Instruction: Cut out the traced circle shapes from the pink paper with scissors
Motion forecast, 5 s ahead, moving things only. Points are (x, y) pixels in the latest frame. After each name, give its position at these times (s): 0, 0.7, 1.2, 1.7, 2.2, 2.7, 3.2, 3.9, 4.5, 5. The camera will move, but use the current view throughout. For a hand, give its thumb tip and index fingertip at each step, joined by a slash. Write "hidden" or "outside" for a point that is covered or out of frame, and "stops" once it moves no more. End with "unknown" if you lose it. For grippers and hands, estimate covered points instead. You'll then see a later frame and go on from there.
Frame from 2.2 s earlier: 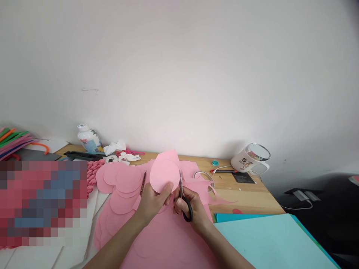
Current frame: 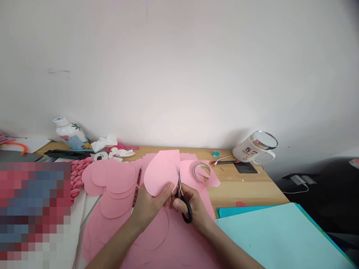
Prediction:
left hand: (172, 184)/(168, 199) (172, 186)/(171, 197) (171, 186)/(170, 190) (172, 186)/(168, 200) (171, 185)/(166, 203) (170, 181)/(164, 203) (172, 185)/(169, 199) (172, 184)/(168, 201) (171, 184)/(165, 202) (169, 181)/(163, 202)

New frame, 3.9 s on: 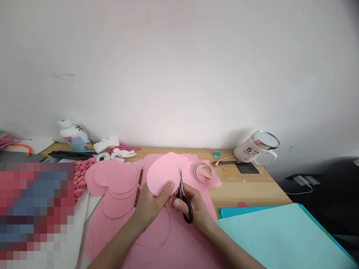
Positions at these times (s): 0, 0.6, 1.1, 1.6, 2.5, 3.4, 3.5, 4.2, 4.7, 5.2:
left hand: (173, 184)/(169, 200) (172, 183)/(167, 201) (171, 181)/(165, 201) (171, 182)/(168, 197) (172, 184)/(167, 198) (172, 184)/(171, 183) (172, 184)/(171, 187) (173, 181)/(168, 202) (173, 181)/(167, 202) (170, 181)/(165, 202)
right hand: (172, 202)/(177, 201) (172, 200)/(178, 202) (171, 200)/(178, 204) (173, 207)/(174, 201) (171, 209)/(178, 201) (171, 207)/(177, 200) (172, 207)/(178, 201) (173, 203)/(177, 203) stops

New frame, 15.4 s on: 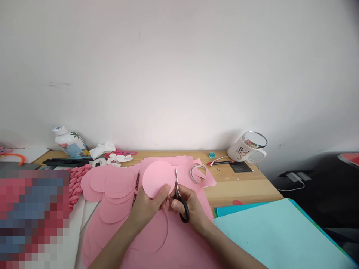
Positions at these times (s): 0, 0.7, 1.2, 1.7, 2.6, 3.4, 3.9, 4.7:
black-handled scissors: (178, 197) (179, 196) (179, 196) (179, 196) (182, 192) (189, 186) (197, 182) (205, 179)
pink paper circle: (159, 179) (158, 177) (158, 174) (158, 175) (157, 172) (102, 179) stops
large pink paper sheet with circular holes: (172, 222) (172, 222) (172, 222) (172, 222) (172, 222) (172, 222) (171, 202) (174, 182)
left hand: (168, 186)/(165, 202) (168, 185)/(164, 201) (166, 183)/(160, 203) (166, 184)/(159, 204) (164, 181)/(159, 203) (161, 182)/(160, 182) (158, 181)/(157, 172) (162, 179)/(160, 177)
right hand: (168, 203)/(174, 202) (170, 203)/(174, 203) (170, 201)/(175, 206) (170, 201)/(175, 205) (173, 194)/(178, 201) (182, 177)/(185, 189) (184, 180)/(188, 176) (193, 175)/(197, 173)

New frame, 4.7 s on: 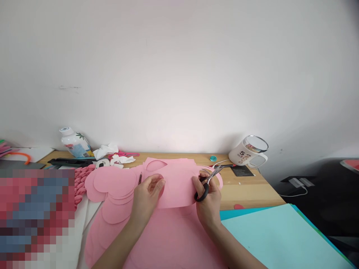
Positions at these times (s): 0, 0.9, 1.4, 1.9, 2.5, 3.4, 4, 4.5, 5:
black-handled scissors: (208, 182) (187, 193) (180, 204) (180, 200) (183, 198) (186, 196) stops
large pink paper sheet with circular holes: (177, 183) (148, 156) (148, 165) (148, 174) (149, 178) (150, 178) (150, 178) (151, 173) (151, 173)
left hand: (165, 180)/(163, 178) (153, 176)/(137, 200) unknown
right hand: (195, 177)/(199, 175) (176, 191)/(178, 187) (168, 211)/(172, 205) (166, 212)/(177, 197) (169, 204)/(177, 198) (173, 200)/(183, 197) (171, 201)/(180, 199) (174, 202)/(183, 198) (171, 200)/(182, 199)

